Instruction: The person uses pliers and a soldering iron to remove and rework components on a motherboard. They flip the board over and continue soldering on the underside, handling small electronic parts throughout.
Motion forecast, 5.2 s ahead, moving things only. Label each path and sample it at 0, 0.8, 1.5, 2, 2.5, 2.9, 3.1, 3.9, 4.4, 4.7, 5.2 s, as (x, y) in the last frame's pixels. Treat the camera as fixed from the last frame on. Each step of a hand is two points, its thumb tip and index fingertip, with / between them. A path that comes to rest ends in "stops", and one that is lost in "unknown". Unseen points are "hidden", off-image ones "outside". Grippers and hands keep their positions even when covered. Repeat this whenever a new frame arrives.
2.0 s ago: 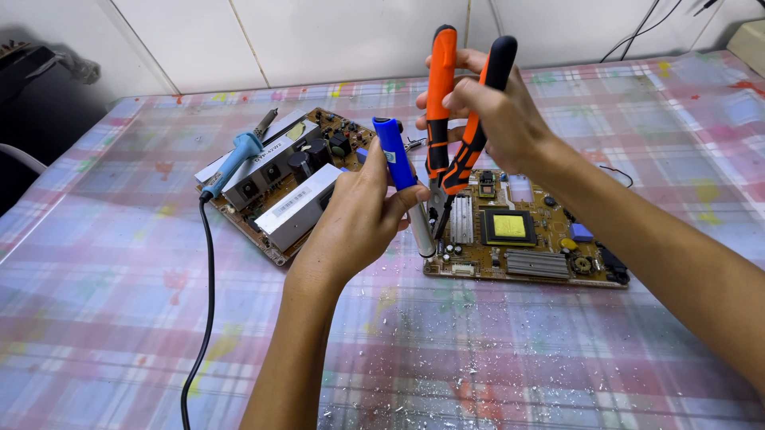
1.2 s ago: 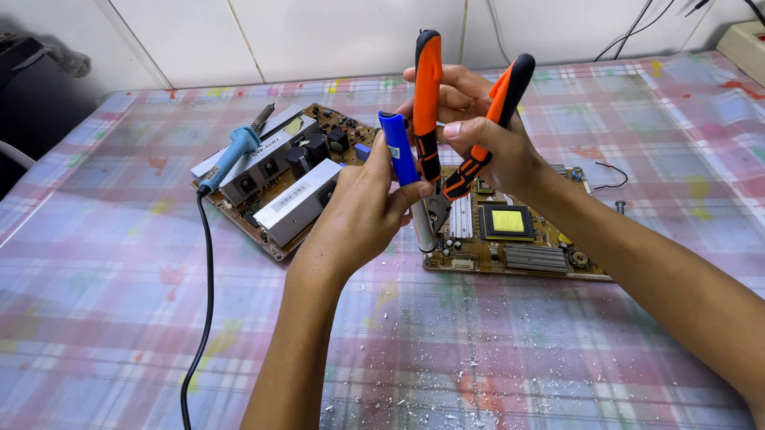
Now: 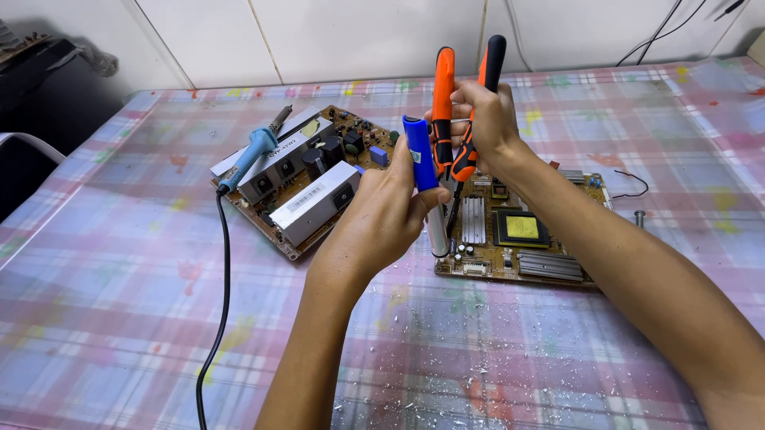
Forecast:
orange and black pliers: (457, 149) (466, 154) (453, 152) (453, 163) (419, 114) (415, 111) (436, 133) (462, 149) (466, 144) (460, 145) (451, 146)
left hand: (442, 191)/(428, 136) (455, 197)/(435, 139) (448, 192)/(430, 130) (450, 193)/(435, 138) (449, 197)/(437, 138) (456, 198)/(442, 148) (461, 195)/(442, 154) (455, 196)/(442, 142) (454, 196)/(441, 132) (454, 195)/(438, 138) (458, 198)/(448, 163)
right hand: (453, 87)/(456, 107) (469, 112)/(470, 113) (443, 141)/(403, 101) (433, 122)/(413, 103) (401, 108)/(389, 105) (400, 107)/(393, 117) (416, 102)/(418, 119) (461, 90)/(453, 98) (462, 84)/(446, 96) (455, 91)/(425, 86) (425, 95)/(412, 97)

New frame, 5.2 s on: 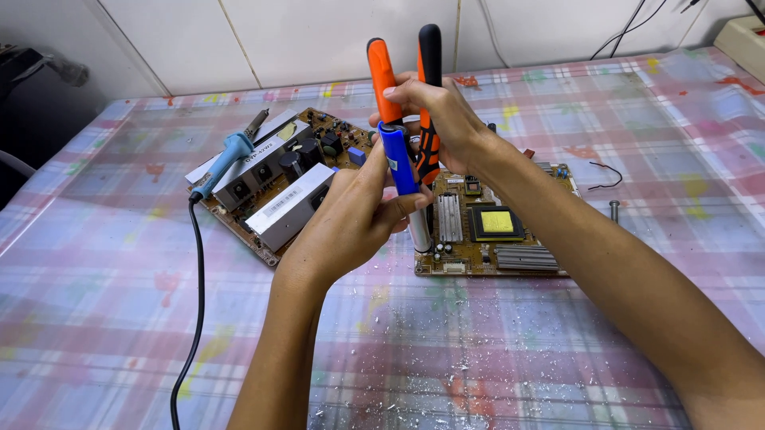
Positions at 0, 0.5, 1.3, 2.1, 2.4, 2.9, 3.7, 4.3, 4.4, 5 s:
orange and black pliers: (421, 143) (429, 139) (431, 141) (437, 147) (450, 146) (437, 140) (429, 142) (437, 134) (434, 136) (452, 118)
blue and silver desoldering pump: (406, 190) (415, 188) (390, 187) (395, 187) (393, 186) (398, 189) (395, 185) stops
left hand: (427, 196)/(415, 161) (421, 197)/(424, 153) (405, 194)/(398, 170) (411, 193)/(392, 180) (412, 193)/(395, 174) (414, 198)/(399, 186) (418, 193)/(401, 148) (418, 191)/(397, 167) (417, 192)/(397, 164) (415, 190)/(392, 173)
right hand: (390, 93)/(379, 96) (406, 87)/(390, 86) (418, 95)/(407, 95) (430, 91)/(422, 102) (456, 101)/(450, 103) (433, 94)/(398, 79) (422, 97)/(388, 78) (430, 87)/(404, 72) (424, 89)/(395, 71) (446, 69)/(415, 37)

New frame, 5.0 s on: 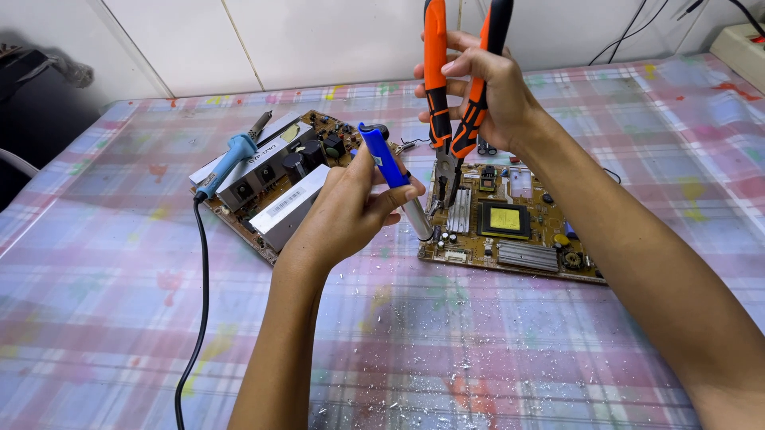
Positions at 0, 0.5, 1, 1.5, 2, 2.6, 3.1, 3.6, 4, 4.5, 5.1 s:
orange and black pliers: (454, 119) (431, 138) (426, 149) (462, 125) (549, 76) (546, 75) (520, 84) (572, 60) (596, 58) (577, 105) (550, 90)
small dark capacitor: hidden hidden hidden (434, 206) (494, 146) (503, 148) (496, 160) (510, 157) stops
left hand: (418, 189)/(396, 173) (419, 190)/(405, 146) (419, 190)/(401, 161) (416, 191)/(397, 169) (419, 191)/(399, 177) (403, 196)/(389, 187) (407, 202)/(389, 197) (409, 195)/(392, 188) (413, 199)/(392, 190) (415, 200)/(393, 190) (414, 198)/(396, 184)
right hand: (450, 71)/(418, 40) (422, 93)/(390, 59) (405, 99)/(383, 87) (466, 64)/(448, 55) outside/(593, 5) outside/(561, 11) (530, 14)/(521, 24) (591, 0)/outside outside (547, 29)/(530, 50) (531, 15)/(511, 25)

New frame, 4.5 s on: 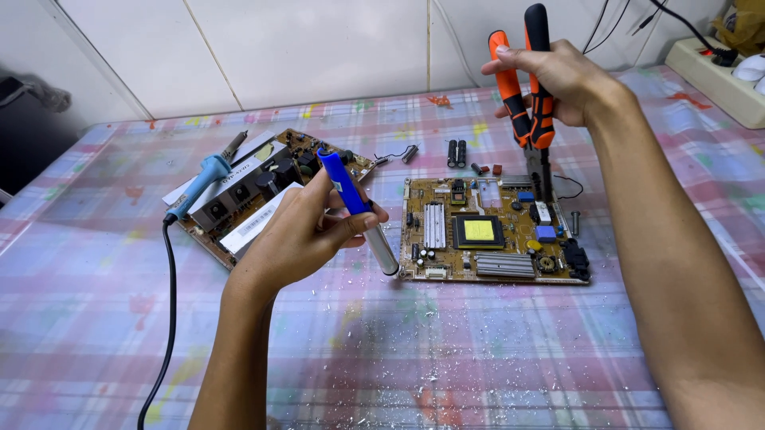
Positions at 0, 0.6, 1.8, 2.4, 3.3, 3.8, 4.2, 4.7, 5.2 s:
orange and black pliers: (531, 119) (501, 107) (386, 173) (386, 179) (375, 170) (430, 183) (414, 184) (397, 192) (406, 191)
blue and silver desoldering pump: (360, 211) (357, 209) (369, 210) (377, 211) (377, 209) (371, 207) (378, 208) stops
left hand: (373, 215)/(352, 206) (372, 213)/(355, 200) (384, 216)/(378, 171) (393, 218)/(387, 198) (395, 214)/(380, 196) (392, 216)/(372, 196) (392, 214)/(378, 199) (394, 215)/(377, 196) (396, 214)/(384, 182)
right hand: (496, 49)/(485, 69) (478, 38)/(464, 47) (370, 99)/(379, 125) (368, 93)/(362, 121) (361, 85)/(361, 123) (454, 89)/(430, 115) (434, 87)/(412, 115) (403, 97)/(392, 96) (398, 139)/(386, 82)

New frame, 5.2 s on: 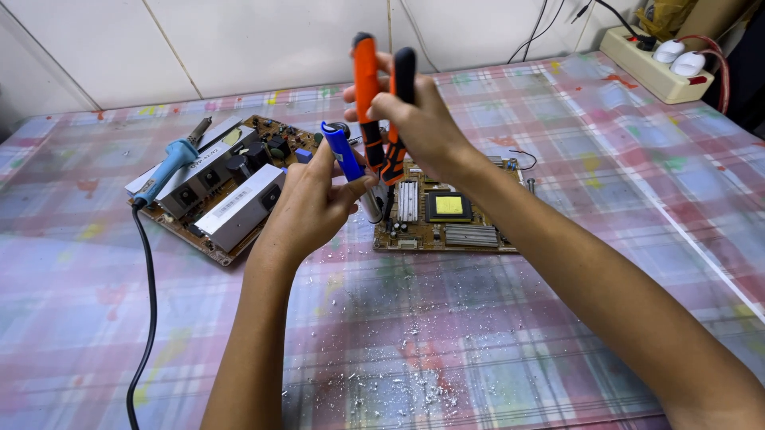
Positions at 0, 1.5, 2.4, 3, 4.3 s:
orange and black pliers: (385, 146) (581, 130) (588, 173) stops
blue and silver desoldering pump: (355, 174) (334, 196) (335, 197) (321, 172) (269, 133)
circuit board with yellow transformer and green underside: (457, 205) (457, 205) (459, 206) (471, 144) (449, 218)
left hand: (372, 181)/(359, 151) (354, 169)/(333, 157) (352, 174)/(330, 161) (338, 153)/(313, 148) (281, 113)/(255, 106)
right hand: (371, 107)/(356, 55) (558, 139)/(576, 134) (470, 256)/(462, 219) (498, 136)/(481, 112) (454, 158)/(444, 148)

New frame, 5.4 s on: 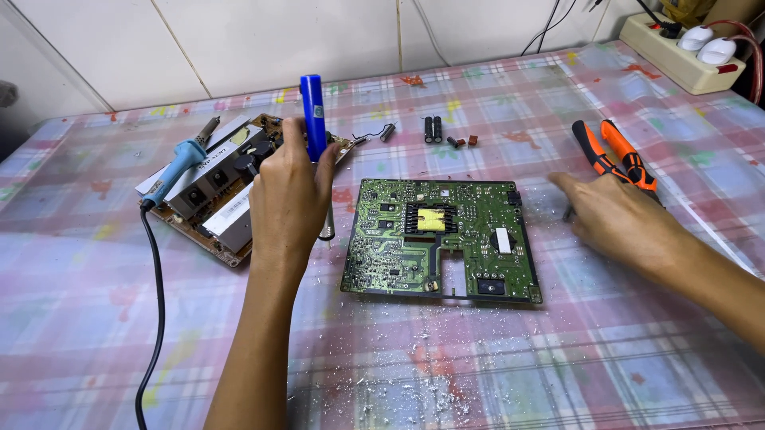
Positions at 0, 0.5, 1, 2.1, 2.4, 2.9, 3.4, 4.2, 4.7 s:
blue and silver desoldering pump: (319, 159) (341, 181) (334, 171) outside outside outside (214, 100) (272, 161) (278, 158)
light blue soldering iron: (184, 158) (184, 158) (184, 158) (164, 161) (159, 162) (198, 146) (444, 189) (445, 192) (449, 193)
metal bolt: (568, 214) hidden hidden (472, 147) stops
left hand: (337, 146)/(309, 140) (356, 161)/(332, 146) (350, 155)/(324, 140) outside outside outside (232, 88)/(198, 83) (288, 153)/(265, 146) (303, 157)/(282, 141)
right hand: (596, 211)/(566, 198) (510, 172)/(513, 174) (476, 154)/(474, 152) (170, 189)/(163, 164) (139, 219)/(148, 198) (189, 181)/(179, 160) (437, 208)/(458, 190) (433, 203)/(446, 184) (439, 201)/(445, 186)

